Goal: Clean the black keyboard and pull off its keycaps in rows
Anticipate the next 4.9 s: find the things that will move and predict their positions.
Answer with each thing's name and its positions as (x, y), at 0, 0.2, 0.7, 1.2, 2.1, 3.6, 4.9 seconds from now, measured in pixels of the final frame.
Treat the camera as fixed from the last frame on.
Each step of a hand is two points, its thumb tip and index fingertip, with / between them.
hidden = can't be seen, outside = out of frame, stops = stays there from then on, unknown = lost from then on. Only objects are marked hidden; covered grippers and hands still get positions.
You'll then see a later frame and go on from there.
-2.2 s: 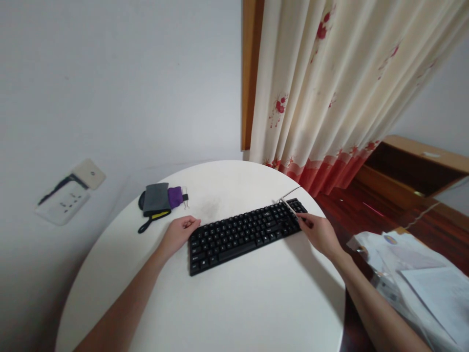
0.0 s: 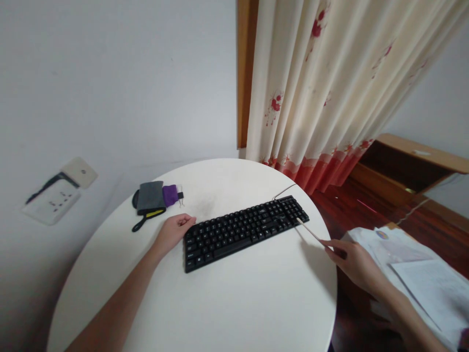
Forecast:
thin pale cleaning brush: (312, 233) (319, 227) (298, 209) (311, 228) (300, 206) (330, 237) (263, 173)
right hand: (327, 249)/(322, 245) (334, 244)/(327, 238) (303, 217)/(301, 215) (325, 241)/(321, 238) (307, 215)/(305, 211) (346, 257)/(340, 250) (264, 174)/(267, 171)

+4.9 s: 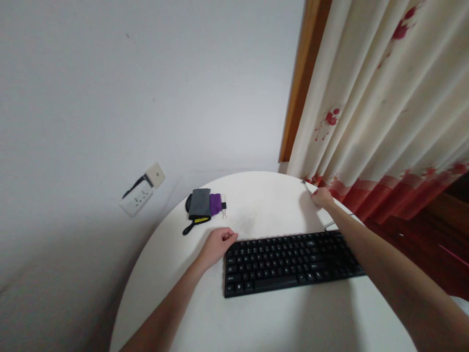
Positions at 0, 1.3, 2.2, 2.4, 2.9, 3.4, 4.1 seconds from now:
purple cloth: (215, 203) (215, 203) (219, 223) (219, 226) (220, 222) (261, 251) (268, 267)
left hand: (240, 235)/(233, 244) (217, 224)/(220, 214) (216, 226)/(215, 220) (214, 229)/(217, 228) (219, 232)/(220, 233) (255, 245)/(256, 250) (268, 259)/(265, 251)
right hand: (311, 192)/(314, 190) (296, 239)/(290, 240) (294, 244)/(288, 247) (293, 244)/(287, 247) (292, 247)/(285, 248) (279, 257)/(276, 232) (279, 257)/(276, 250)

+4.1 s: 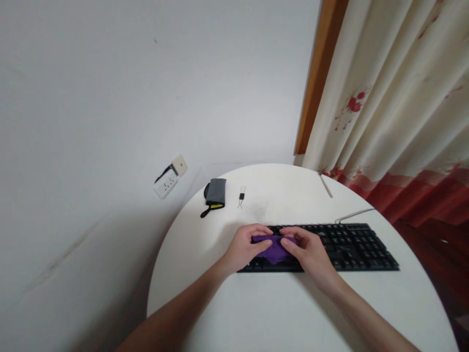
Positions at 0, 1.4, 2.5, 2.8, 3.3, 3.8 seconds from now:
black keyboard: (315, 247) (315, 247) (315, 247) (315, 247) (338, 261) (337, 260)
purple cloth: (273, 248) (279, 238) (290, 243) (304, 233) (301, 225) (259, 248)
left hand: (273, 242)/(272, 235) (267, 230)/(269, 228) (249, 222)/(253, 222) (247, 224)/(248, 232) (266, 238)/(270, 244) (258, 247)/(264, 244)
right hand: (282, 239)/(281, 234) (289, 235)/(289, 229) (292, 229)/(286, 227) (305, 220)/(302, 217) (305, 223)/(300, 220) (266, 254)/(254, 253)

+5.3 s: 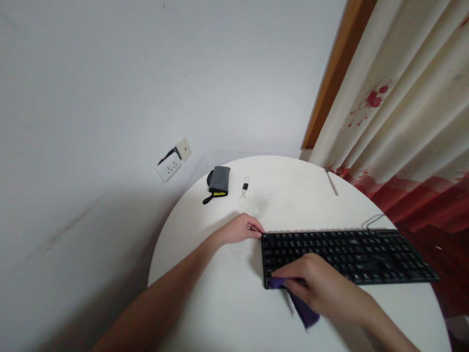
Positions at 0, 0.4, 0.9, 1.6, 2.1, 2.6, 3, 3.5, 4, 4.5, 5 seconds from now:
purple cloth: (297, 301) (272, 244) (280, 313) (260, 282) (298, 219) (266, 262) (297, 220) (277, 235) (277, 235) (273, 239) (291, 289)
right hand: (287, 280)/(276, 293) (283, 249)/(269, 243) (292, 309)/(286, 326) (267, 294)/(254, 303) (305, 226)/(299, 217) (272, 277)/(255, 277) (302, 227)/(296, 219) (276, 245)/(265, 243) (277, 246)/(264, 236) (283, 242)/(270, 235) (285, 266)/(270, 265)

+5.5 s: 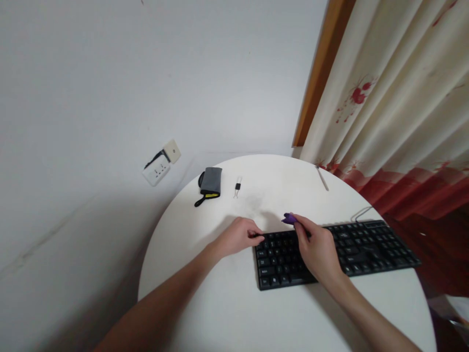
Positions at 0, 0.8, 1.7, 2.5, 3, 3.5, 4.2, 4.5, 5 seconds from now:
purple cloth: (290, 219) (285, 246) (290, 221) (276, 223) (271, 227) (266, 233) (262, 258) (270, 253) (273, 237)
left hand: (263, 238)/(264, 239) (261, 229)/(260, 231) stops
right hand: (297, 225)/(290, 216) (287, 233)/(276, 228) (295, 217)/(287, 212) (285, 224)/(274, 223) (279, 233)/(267, 227) (277, 240)/(265, 237) (264, 277)/(244, 272) (279, 246)/(266, 241) (276, 246)/(265, 247)

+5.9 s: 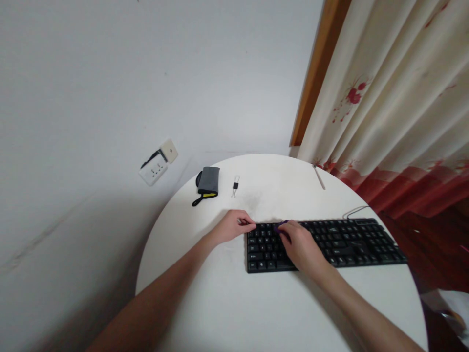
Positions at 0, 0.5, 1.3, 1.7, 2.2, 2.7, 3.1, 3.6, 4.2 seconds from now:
purple cloth: (282, 227) (277, 273) (271, 239) (306, 218) (266, 237) (285, 218) (276, 221) (291, 219) (282, 220)
right hand: (285, 231)/(277, 231) (267, 249)/(262, 251) (265, 248)/(255, 251) (308, 207)/(305, 206) (266, 246)/(258, 248) (293, 217)/(287, 217) (274, 223)/(266, 223) (297, 218)/(292, 219) (288, 226)/(279, 225)

